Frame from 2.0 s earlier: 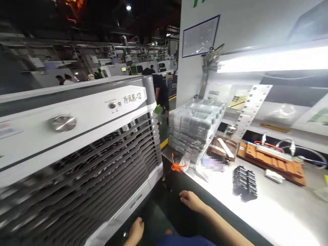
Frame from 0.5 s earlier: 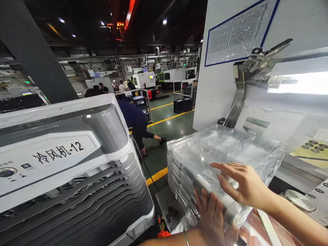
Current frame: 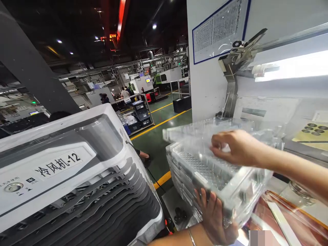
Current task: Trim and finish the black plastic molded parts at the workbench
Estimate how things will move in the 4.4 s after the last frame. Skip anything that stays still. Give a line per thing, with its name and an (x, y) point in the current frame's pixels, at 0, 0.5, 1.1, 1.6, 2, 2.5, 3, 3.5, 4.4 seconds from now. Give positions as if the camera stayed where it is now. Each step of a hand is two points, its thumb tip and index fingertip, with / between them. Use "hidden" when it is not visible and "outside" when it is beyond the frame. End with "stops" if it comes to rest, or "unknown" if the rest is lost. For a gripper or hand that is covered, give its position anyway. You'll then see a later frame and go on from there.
clear plastic tray: (220, 138) (184, 114) (193, 99) (200, 77) (217, 151) (212, 149) (214, 150) stops
flat white stick: (283, 222) (283, 222) (283, 222) (283, 222) (283, 222) (283, 222) (283, 222) (289, 233) (272, 220)
left hand: (233, 226)/(215, 201) (233, 226)/(214, 203) (232, 223)/(216, 202) (235, 226)/(218, 204) (217, 225)/(203, 201) (209, 182)/(211, 179) outside outside/(283, 236) outside
right hand: (211, 147)/(217, 151) (198, 109)/(203, 111) (207, 111)/(208, 115) (224, 109)/(221, 113) (213, 198)/(220, 195) (220, 205)/(217, 186) outside outside outside

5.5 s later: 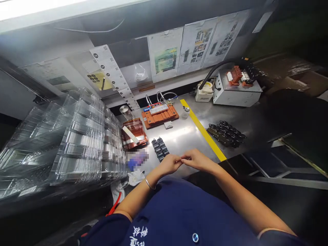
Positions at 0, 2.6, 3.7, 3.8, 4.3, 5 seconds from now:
amber film strip: hidden hidden (188, 130) (189, 132) (178, 115) (172, 104)
left hand: (182, 162)/(182, 168) (269, 172)/(265, 165) (180, 131)/(185, 123) (179, 122)/(183, 118) (177, 98)/(178, 98) (172, 104)/(174, 110)
right hand: (183, 160)/(181, 163) outside (195, 135)/(194, 139) (192, 133)/(192, 137) (183, 119)/(180, 122) (177, 104)/(177, 106)

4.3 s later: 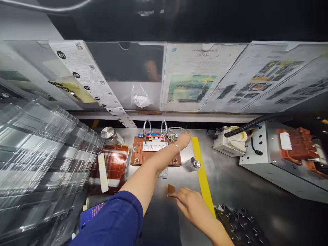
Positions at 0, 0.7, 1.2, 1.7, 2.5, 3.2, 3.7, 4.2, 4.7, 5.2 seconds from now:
amber film strip: (171, 191) (172, 160) (157, 149) (157, 147) (156, 148) (156, 148) (156, 147) (156, 147) (156, 147) hidden
black plastic molded part: (139, 216) (139, 216) (139, 216) (139, 216) (139, 216) (139, 216) (139, 216) (157, 172) (162, 157) (159, 150)
left hand: (186, 138)/(189, 137) (173, 154)/(172, 164) (144, 149)/(142, 152) (144, 145)/(142, 149) (144, 145)/(142, 149) (146, 146)/(142, 148) (137, 158)/(137, 159) (129, 160)/(131, 158) (152, 158)/(155, 155) (154, 156)/(156, 152)
right hand: (179, 197)/(172, 198) (179, 161)/(179, 161) (168, 153)/(169, 154) (168, 150)/(170, 153) (168, 150)/(170, 152) (167, 150)/(171, 153) (136, 214)/(145, 200) (155, 184)/(156, 174) (166, 159)/(165, 154) (187, 139)/(187, 137)

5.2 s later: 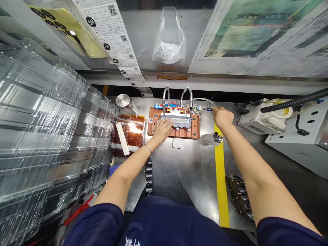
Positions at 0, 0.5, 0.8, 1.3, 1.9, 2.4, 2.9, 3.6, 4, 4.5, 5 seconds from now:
black plastic molded part: (177, 124) (174, 135) (176, 160) (42, 187) outside outside stops
flat white stick: (122, 138) (122, 138) (122, 138) (122, 138) (122, 138) (122, 134) (140, 132) (135, 136) stops
left hand: (172, 129)/(174, 125) (164, 140)/(158, 132) (161, 178)/(168, 174) outside outside (125, 146)/(120, 143) (131, 142)/(132, 137) (121, 144)/(121, 137) (114, 158)/(113, 153) (117, 155)/(116, 155) (117, 157)/(116, 154)
right hand: (212, 113)/(212, 111) (185, 144)/(188, 130) (190, 171)/(184, 160) (174, 202)/(170, 185) (137, 161)/(135, 154) (131, 151)/(131, 144) (134, 152)/(132, 145) (131, 150)/(130, 144) (129, 151)/(130, 146) (126, 154)/(127, 146) (113, 156)/(117, 156)

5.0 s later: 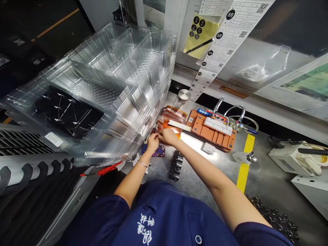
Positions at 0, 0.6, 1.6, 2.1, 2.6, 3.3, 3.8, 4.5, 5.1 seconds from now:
amber film strip: (168, 133) (162, 130) (177, 135) (229, 160) (238, 175) (231, 162) (216, 135) (218, 128) (217, 128)
left hand: (159, 138)/(160, 134) (158, 134)/(157, 135) (159, 133)/(157, 134) (156, 129)/(156, 134) (232, 142)/(237, 138) (245, 145)/(243, 142) (209, 128)/(207, 129) (206, 123)/(204, 123) (207, 123)/(204, 123)
right hand: (159, 135)/(160, 136) (163, 132)/(163, 135) (192, 139)/(194, 140) (237, 163)/(237, 163) (250, 181)/(243, 180) (249, 164)/(243, 163) (233, 141)/(232, 141) (230, 135)/(232, 137) (231, 135)/(232, 136)

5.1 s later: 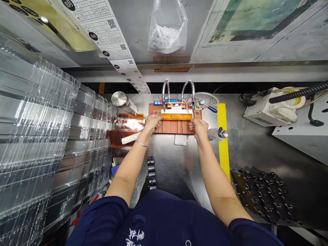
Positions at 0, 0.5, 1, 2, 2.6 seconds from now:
black plastic molded part: (152, 172) (152, 172) (152, 172) (168, 133) (180, 118)
left hand: (163, 117)/(159, 119) (164, 117)/(158, 119) (164, 116)/(159, 119) (162, 147)/(162, 141) (171, 124)/(175, 119)
right hand: (191, 120)/(192, 121) (190, 120)/(192, 122) (190, 120)/(193, 121) (178, 138)/(172, 131) (209, 113)/(212, 106)

